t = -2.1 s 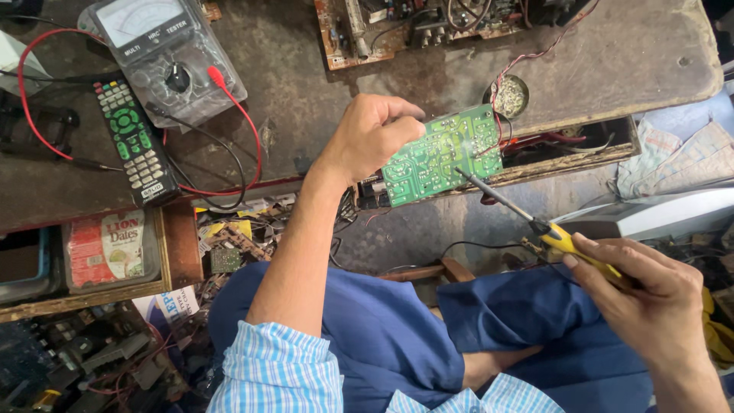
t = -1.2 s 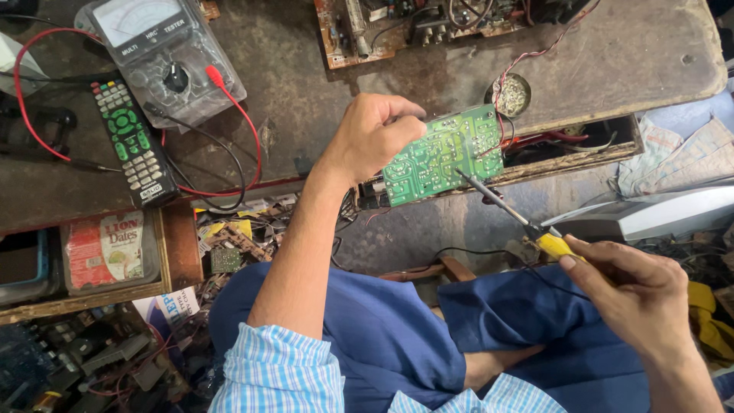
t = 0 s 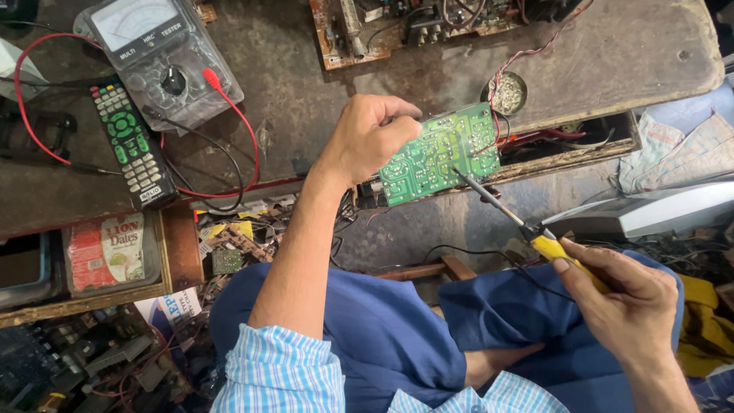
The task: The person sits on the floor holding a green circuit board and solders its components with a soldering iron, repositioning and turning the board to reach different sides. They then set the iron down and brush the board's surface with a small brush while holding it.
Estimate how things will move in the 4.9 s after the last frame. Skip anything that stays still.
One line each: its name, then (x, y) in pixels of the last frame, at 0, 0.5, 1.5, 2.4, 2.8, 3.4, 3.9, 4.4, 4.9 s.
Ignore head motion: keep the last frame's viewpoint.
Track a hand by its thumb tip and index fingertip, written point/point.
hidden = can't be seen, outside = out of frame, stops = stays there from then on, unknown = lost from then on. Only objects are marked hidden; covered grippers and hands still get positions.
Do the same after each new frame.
yellow-handled soldering iron: (542, 241) (542, 241) (591, 159) (544, 228) (542, 226) (537, 225) (536, 221) (535, 222) (694, 212)
right hand: (563, 263)/(571, 242) (564, 264)/(572, 242) (611, 184)/(625, 168) (566, 253)/(577, 229) (564, 253)/(574, 225) (563, 247)/(566, 227) (556, 247)/(563, 221) (554, 245)/(559, 219) (663, 240)/(672, 228)

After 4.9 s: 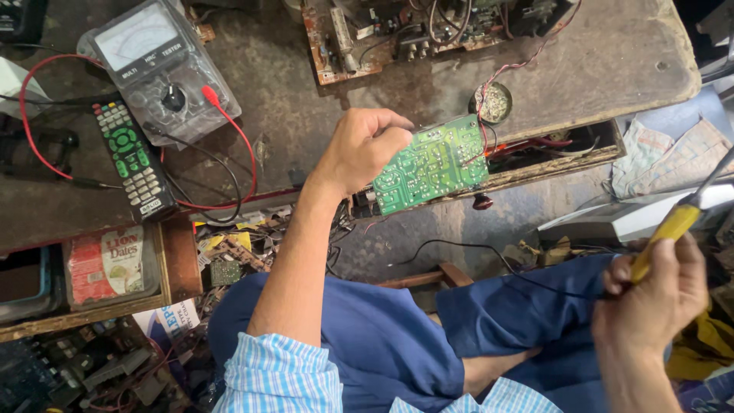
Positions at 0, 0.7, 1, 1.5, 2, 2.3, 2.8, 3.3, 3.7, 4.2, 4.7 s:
green circuit board: (430, 165) (389, 122) (397, 127) (398, 130) (396, 133) (393, 123) stops
wooden tool drawer: (501, 164) (501, 164) (501, 164) (501, 164) (501, 164) (501, 164) (501, 164) (501, 164) (501, 164) (501, 164) (483, 172)
left hand: (406, 136)/(410, 133) (355, 105)/(364, 98) (359, 112)/(370, 102) (362, 117)/(366, 110) (358, 125)/(364, 112) (320, 104)/(316, 91) (159, 225)/(80, 215) (206, 240)/(90, 212) (215, 240)/(69, 207) (345, 261)/(331, 237) (370, 219)/(365, 193)
right hand: (654, 244)/(662, 231) (467, 201)/(475, 188) (432, 178)/(432, 173) (426, 171)/(425, 164) (494, 175)/(491, 162) (543, 236)/(565, 211) (665, 276)/(689, 259) outside outside (529, 219)/(535, 184) (495, 192)/(501, 163)

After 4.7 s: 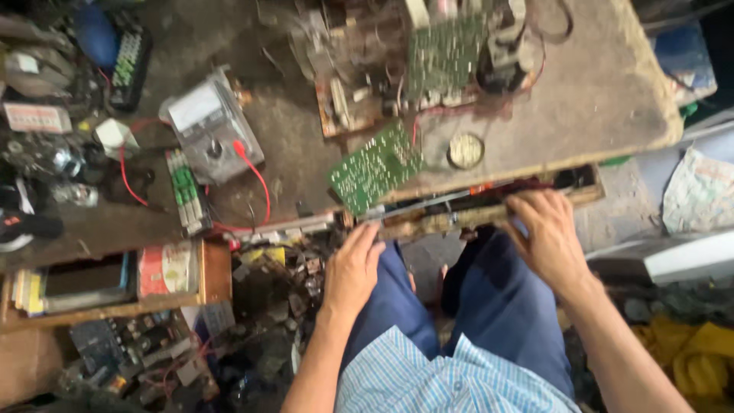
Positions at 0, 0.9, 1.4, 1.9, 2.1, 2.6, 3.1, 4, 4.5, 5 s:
green circuit board: (376, 168) (376, 168) (379, 168) (419, 218) (452, 258) (467, 269) (471, 267) (471, 264) (435, 282) (385, 246)
wooden tool drawer: (476, 206) (481, 233) stops
small round tin of solder bits: (464, 149) (465, 149) (560, 133) stops
left hand: (380, 244)/(377, 220) (370, 241)/(339, 207) (378, 209)/(334, 144) (423, 251)/(381, 207) (461, 293)/(415, 247) (441, 287)/(431, 266) (434, 285)/(431, 269) (444, 296)/(435, 273) (400, 279)/(415, 247) (351, 250)/(373, 223)
right hand: (501, 224)/(507, 197) (444, 166)/(490, 104) (553, 176)/(645, 126) (509, 294)/(519, 259) (496, 268)/(481, 238) (494, 258)/(484, 228) (499, 257)/(487, 226) (494, 251)/(474, 230) (502, 271)/(520, 226) (693, 285)/(695, 227)

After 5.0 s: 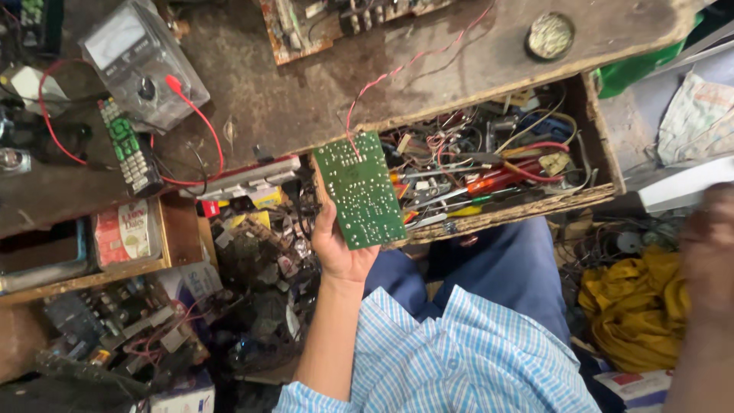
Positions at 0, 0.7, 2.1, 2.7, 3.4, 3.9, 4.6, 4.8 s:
green circuit board: (360, 190) (374, 214) (406, 166) (405, 169) (410, 174) (460, 204) (457, 211) (456, 210)
flat metal blade: hidden hidden hidden (692, 183) (668, 161) (564, 280) (510, 227) (507, 240)
left hand: (327, 202)/(350, 172) (337, 223)/(365, 197) (374, 168)/(394, 150) (373, 171)/(391, 152) (379, 172)/(399, 154) (431, 187)/(456, 176) stops
right hand: (698, 196)/(703, 131) (506, 217)/(508, 200) (560, 227)/(563, 214) (708, 162)/(717, 156) (679, 138)/(683, 135) (556, 226)/(553, 220) (488, 227)/(494, 211) (490, 208)/(495, 196)

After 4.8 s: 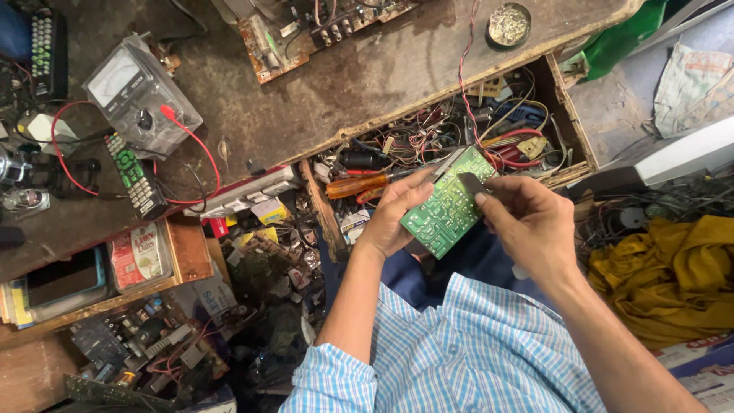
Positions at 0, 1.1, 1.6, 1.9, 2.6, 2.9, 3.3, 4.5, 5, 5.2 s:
green circuit board: (451, 203) (449, 201) (346, 137) (346, 138) (336, 153) (335, 149) (368, 176) (425, 187) (458, 177) (451, 177)
wooden tool drawer: (447, 153) (447, 153) (447, 153) (447, 153) (447, 153) (452, 159) (457, 173) (455, 164) stops
flat metal blade: (495, 224) (550, 187) (440, 69) (423, 76) stops
yellow toothbrush: (470, 196) (470, 196) (470, 196) (470, 196) (470, 196) (470, 196) (470, 196) (522, 208) (505, 202) (487, 193)
left hand: (427, 187)/(447, 168) (417, 195)/(438, 163) (286, 146)/(320, 108) (287, 146)/(318, 110) (276, 164)/(308, 125) (274, 161)/(307, 128) (319, 180)/(344, 147) (401, 202)/(403, 175) (405, 171)/(427, 151) (403, 173)/(423, 156)
right hand: (482, 197)/(486, 185) (552, 167)/(557, 141) (455, 120)/(424, 96) (475, 109)/(461, 98) (608, 157)/(608, 148) (480, 258)/(485, 217) (487, 269)/(488, 234) (556, 221)/(565, 203) (538, 242)/(536, 206) (515, 230)/(512, 199)

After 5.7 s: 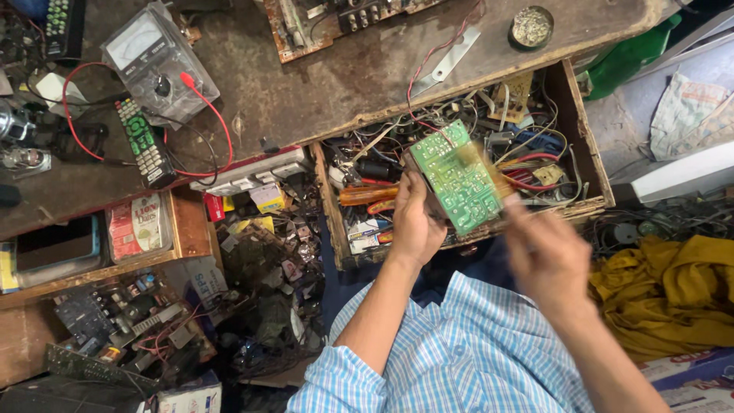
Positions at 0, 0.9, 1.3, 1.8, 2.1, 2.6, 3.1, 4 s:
green circuit board: (456, 178) (459, 180) (458, 179) (464, 198) (471, 203) (466, 204) (474, 217) (464, 224)
yellow toothbrush: (493, 179) (483, 194) (459, 204) (509, 190) (484, 189) (480, 203) (483, 230) (468, 243)
left hand: (412, 173)/(429, 159) (416, 175)/(430, 157) (414, 175)/(429, 159) (423, 176)/(444, 170) (431, 170)/(458, 165) (436, 171)/(460, 165) (453, 178)/(474, 187) (448, 182)/(468, 185)
right hand: (507, 224)/(507, 198) (506, 238)/(508, 213) (490, 238)/(491, 212) (529, 231)/(535, 206) (520, 227)/(512, 204) (522, 229)/(508, 213) (520, 256)/(510, 233) (509, 262)/(499, 243)

